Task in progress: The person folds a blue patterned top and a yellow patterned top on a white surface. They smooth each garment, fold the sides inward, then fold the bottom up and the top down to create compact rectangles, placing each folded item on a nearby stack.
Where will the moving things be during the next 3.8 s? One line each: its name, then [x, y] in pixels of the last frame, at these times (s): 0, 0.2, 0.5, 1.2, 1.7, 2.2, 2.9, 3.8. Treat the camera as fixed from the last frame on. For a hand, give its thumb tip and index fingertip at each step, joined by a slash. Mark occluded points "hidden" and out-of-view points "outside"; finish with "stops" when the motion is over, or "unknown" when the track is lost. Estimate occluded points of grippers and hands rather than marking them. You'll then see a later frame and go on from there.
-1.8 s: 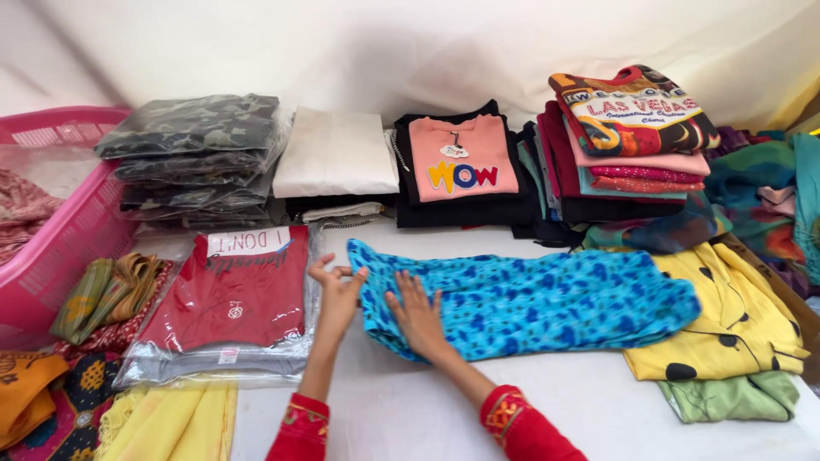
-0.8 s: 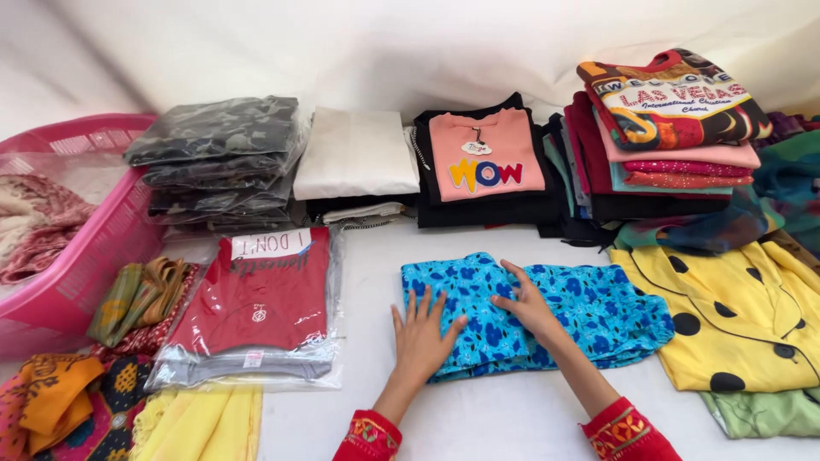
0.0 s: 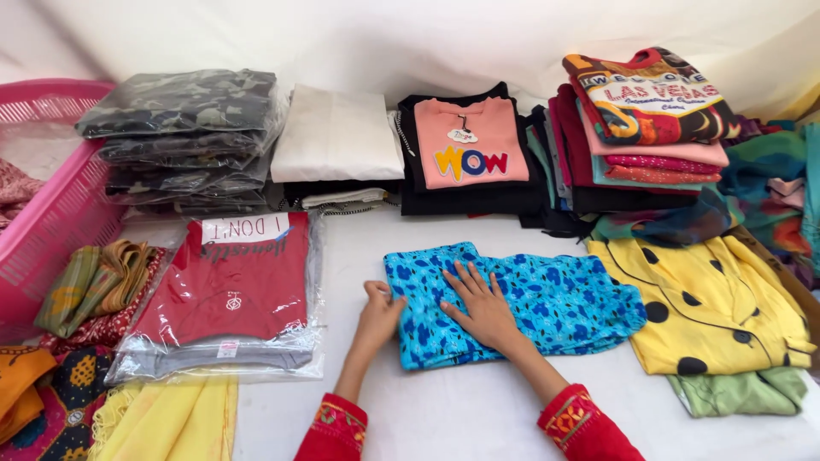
blue floral garment: [510, 305] [498, 309] [471, 317] [511, 303] [499, 314] [499, 316] [395, 219] [446, 302]
left hand: [402, 294]/[380, 284] [382, 278]/[361, 270] [388, 247]/[362, 228] [510, 335]/[497, 297] [518, 369]/[479, 308] [446, 320]/[429, 315] [430, 202]/[424, 203] [457, 335]/[417, 287]
right hand: [441, 307]/[445, 270] [422, 304]/[428, 271] [391, 310]/[394, 278] [556, 293]/[551, 265] [497, 310]/[502, 271] [499, 302]/[501, 269] [549, 270]/[543, 253] [452, 310]/[445, 276]

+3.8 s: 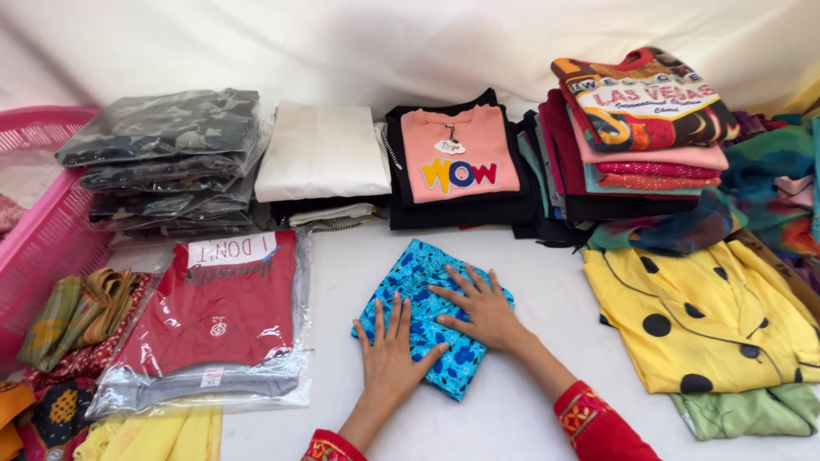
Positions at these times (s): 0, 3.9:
blue floral garment: [432, 315] [323, 144]
left hand: [446, 348]/[403, 299] [523, 460]/[520, 456]
right hand: [440, 322]/[433, 287] [436, 357]/[438, 306]

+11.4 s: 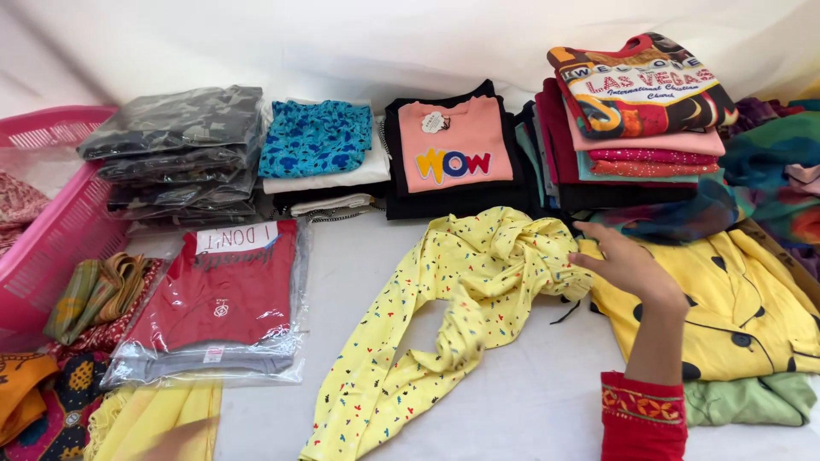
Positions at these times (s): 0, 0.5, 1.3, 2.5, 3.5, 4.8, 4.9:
light yellow speckled pants: [448, 295] [441, 282] [402, 271] [434, 265] [425, 262] [428, 331] [426, 330]
right hand: [567, 258]/[579, 223] [590, 238]/[592, 221] [552, 251]/[550, 237] [685, 224]/[673, 214] [732, 209]/[732, 201] [573, 257]/[570, 240] [564, 259]/[560, 238]

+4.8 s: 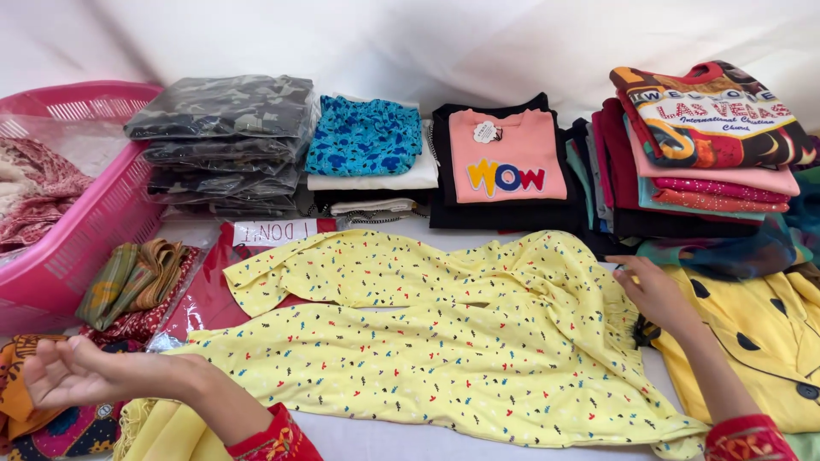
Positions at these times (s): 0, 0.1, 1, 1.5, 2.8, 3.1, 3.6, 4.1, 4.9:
light yellow speckled pants: [455, 339] [453, 338] [447, 335] [439, 335] [411, 336] [386, 347] [389, 345] [393, 351] [398, 349]
left hand: [74, 347]/[39, 359] [75, 343]/[43, 352] [328, 233]/[318, 219] [290, 209]/[290, 208] [180, 280]/[190, 276] [122, 369]/[140, 345] [184, 399]/[188, 377] [167, 407]/[183, 382] [268, 403]/[273, 382]
right hand: [614, 278]/[610, 260] [602, 279]/[598, 257] [587, 283]/[592, 254] [584, 284]/[578, 246] [603, 320]/[612, 315] [614, 371]/[620, 353] [598, 371]/[591, 346] [638, 405]/[630, 392] [623, 375]/[623, 356]

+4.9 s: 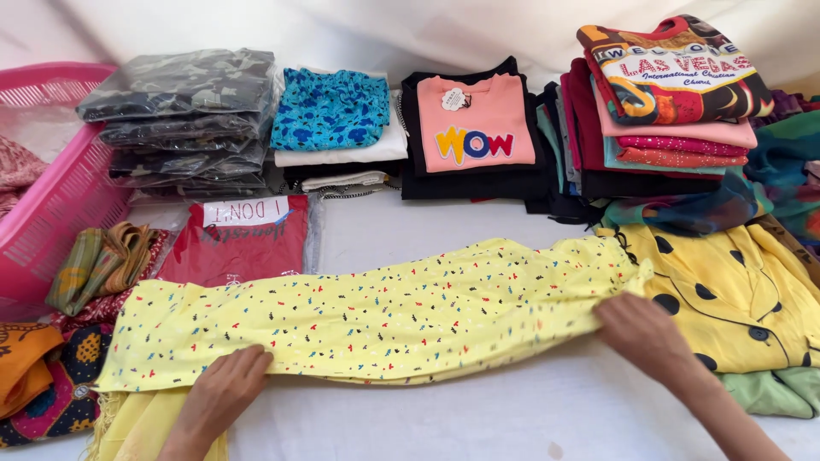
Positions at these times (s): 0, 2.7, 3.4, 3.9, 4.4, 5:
light yellow speckled pants: [384, 320] [435, 273] [410, 317] [448, 310] [403, 323] [425, 310]
left hand: [257, 377]/[261, 356] [95, 280]/[97, 277] [127, 355]/[147, 324] unknown
right hand: [600, 329]/[599, 310] [757, 221]/[744, 208] [705, 324]/[681, 299] outside/[815, 259] [716, 235]/[725, 224] [687, 259]/[703, 248]

